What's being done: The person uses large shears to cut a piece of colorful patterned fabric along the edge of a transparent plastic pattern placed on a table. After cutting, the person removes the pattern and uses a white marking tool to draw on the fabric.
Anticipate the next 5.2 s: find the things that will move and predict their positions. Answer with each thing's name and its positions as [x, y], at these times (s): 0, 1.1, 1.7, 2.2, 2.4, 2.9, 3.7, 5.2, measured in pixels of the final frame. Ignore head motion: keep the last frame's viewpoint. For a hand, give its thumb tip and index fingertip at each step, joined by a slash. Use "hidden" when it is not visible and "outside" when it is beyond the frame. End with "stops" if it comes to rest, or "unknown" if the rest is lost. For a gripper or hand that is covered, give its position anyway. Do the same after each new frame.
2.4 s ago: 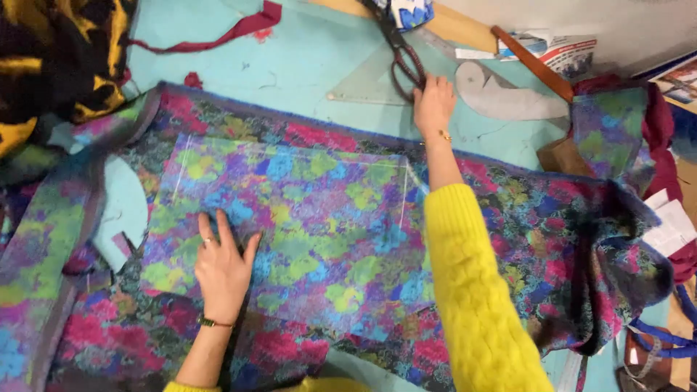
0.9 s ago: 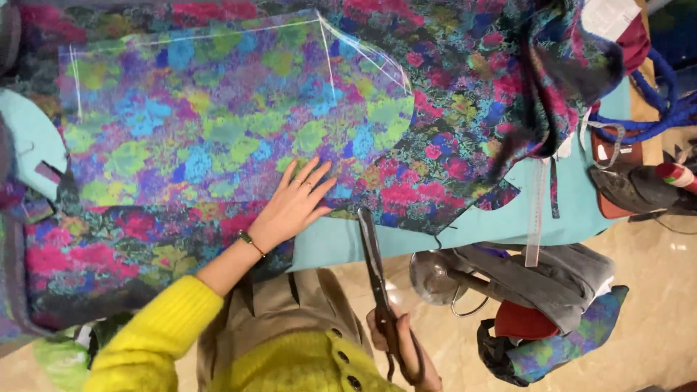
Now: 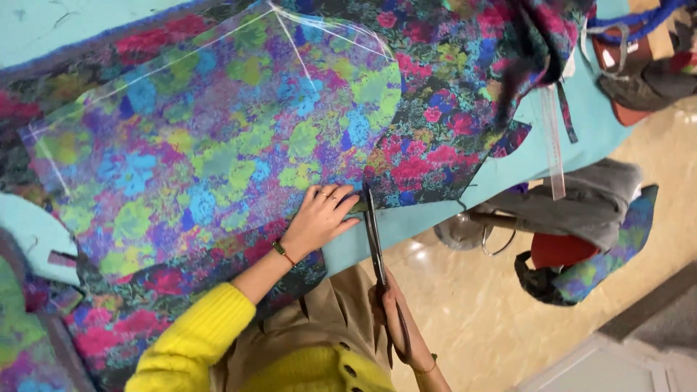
large dark tailor's shears: [380, 274] [360, 260] [352, 255] [345, 243] [343, 240] [337, 222] [333, 212] [354, 189]
left hand: [358, 218]/[354, 197] [350, 205]/[350, 200] [342, 202]/[342, 200] [336, 197]/[336, 195] [334, 194]/[334, 190] [327, 180]/[322, 185] [322, 174]/[326, 180] [323, 173]/[324, 178]
right hand: [388, 286]/[374, 252] [362, 266]/[340, 273] [357, 258]/[330, 272] [347, 244]/[322, 257] [344, 244]/[323, 259] [335, 226]/[310, 238] [332, 214]/[307, 223] [355, 186]/[328, 199]

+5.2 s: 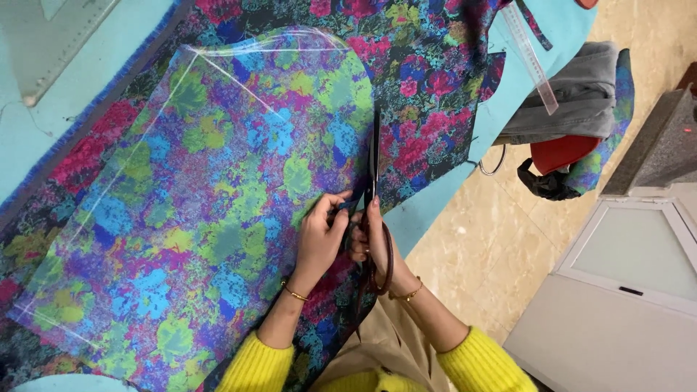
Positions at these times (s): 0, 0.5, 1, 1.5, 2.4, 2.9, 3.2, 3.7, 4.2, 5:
large dark tailor's shears: [374, 203] [377, 188] [387, 191] [395, 177] [427, 164] [418, 160] [404, 158] [399, 155] [406, 149] [411, 144]
left hand: [344, 209]/[346, 213] [347, 210]/[351, 211] [348, 211]/[351, 211] [348, 213]/[352, 212] [369, 189]/[355, 183] [352, 84]/[348, 64] [357, 84]/[351, 60] [360, 85]/[354, 59] stops
right hand: [375, 200]/[352, 222] [380, 188]/[360, 213] [395, 188]/[372, 215] [399, 167]/[380, 199] [443, 170]/[412, 177] [431, 162]/[400, 172] [416, 161]/[388, 174] [405, 160]/[382, 175] [412, 156]/[392, 173] [414, 148]/[403, 170]

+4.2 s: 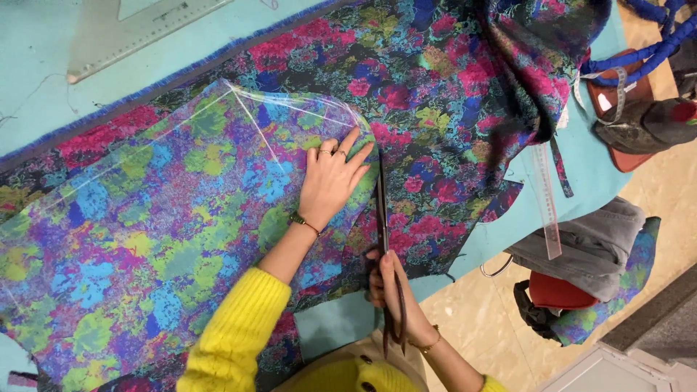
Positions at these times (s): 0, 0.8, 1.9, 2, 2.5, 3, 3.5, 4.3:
large dark tailor's shears: [384, 244] [390, 241] [413, 208] [415, 207] [416, 190] [421, 174] [421, 159] [412, 130]
left hand: [368, 166]/[372, 142] [365, 170]/[369, 143] [369, 160]/[364, 129] [371, 160]/[366, 128] [373, 160]/[359, 120] [374, 161]/[358, 118] stops
right hand: [385, 254]/[363, 259] [390, 247]/[374, 261] [415, 216]/[402, 235] [416, 216]/[403, 233] [418, 202]/[410, 222] [424, 183]/[412, 201] [423, 165]/[414, 185] [416, 134]/[417, 158]

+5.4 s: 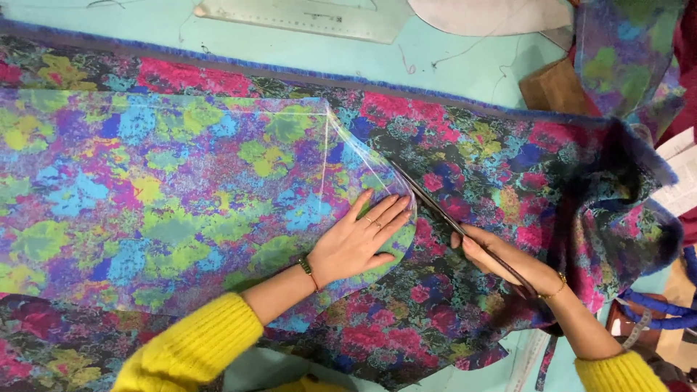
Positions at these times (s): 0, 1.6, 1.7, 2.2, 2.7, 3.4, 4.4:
large dark tailor's shears: [456, 226] [432, 202] [429, 201] [424, 199] [408, 197] [384, 191] [384, 185]
left hand: [398, 257]/[412, 212] [338, 161]/[337, 136] [330, 154]/[329, 127] [333, 156]/[336, 126] [332, 155]/[331, 122] [331, 157]/[324, 116] [332, 160]/[325, 118]
right hand: [459, 235]/[444, 249] [433, 214]/[428, 219] [431, 211]/[425, 217] [430, 208]/[428, 228] [410, 205]/[412, 224] [384, 198]/[386, 225] [389, 185]/[381, 214]

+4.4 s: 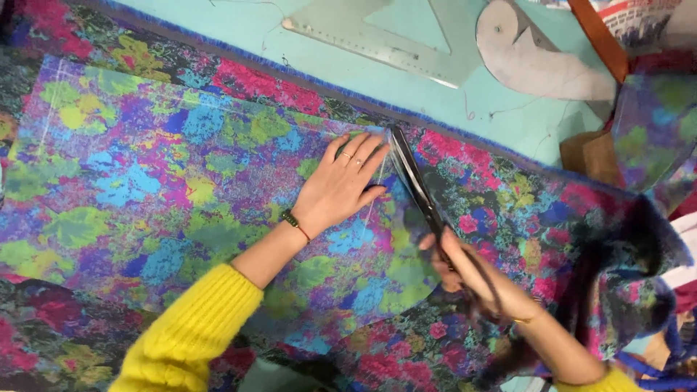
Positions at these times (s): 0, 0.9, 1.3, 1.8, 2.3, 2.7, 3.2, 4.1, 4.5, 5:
large dark tailor's shears: [436, 222] [473, 149] [486, 149] [483, 152] [505, 215] outside outside outside [400, 370] [396, 378]
left hand: [385, 188]/[387, 147] [388, 188]/[387, 151] [388, 188]/[388, 150] [390, 189]/[388, 150] [386, 189]/[386, 152] [379, 228]/[383, 203] outside outside/[307, 388] outside/[312, 383] outside/[309, 372]
right hand: [446, 225]/[423, 248] [486, 168]/[454, 154] [486, 171]/[465, 145] [484, 169]/[468, 147] [531, 247]/[486, 221] outside outside outside outside/[394, 349] outside/[383, 363]

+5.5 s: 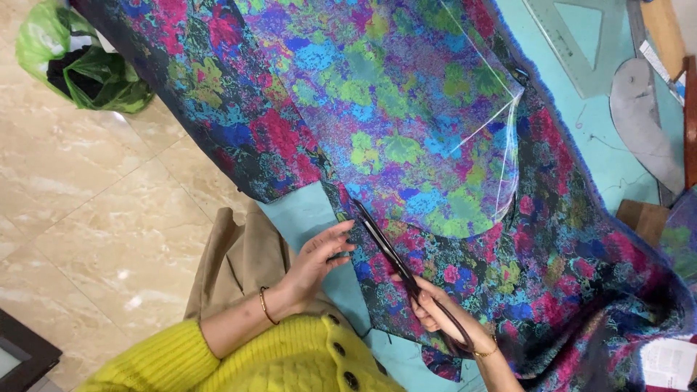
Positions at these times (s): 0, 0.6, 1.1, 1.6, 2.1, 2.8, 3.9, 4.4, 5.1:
large dark tailor's shears: [407, 278] [404, 274] [388, 252] [379, 239] [375, 230] [364, 210] [339, 170] [323, 145] [301, 110]
left hand: [342, 236]/[353, 222] [335, 235]/[351, 224] [334, 232]/[351, 223] [334, 231]/[352, 224] [331, 229]/[350, 224] [329, 228]/[350, 227] [318, 224]/[339, 225] [301, 220]/[321, 216] [264, 186]/[285, 181]
right hand: [417, 294]/[394, 273] [416, 290]/[395, 269] [394, 265]/[375, 273] [388, 255]/[369, 266] [376, 242]/[366, 255] [369, 228]/[364, 239] [343, 182]/[334, 205] [323, 157]/[319, 182] [300, 121]/[294, 148]

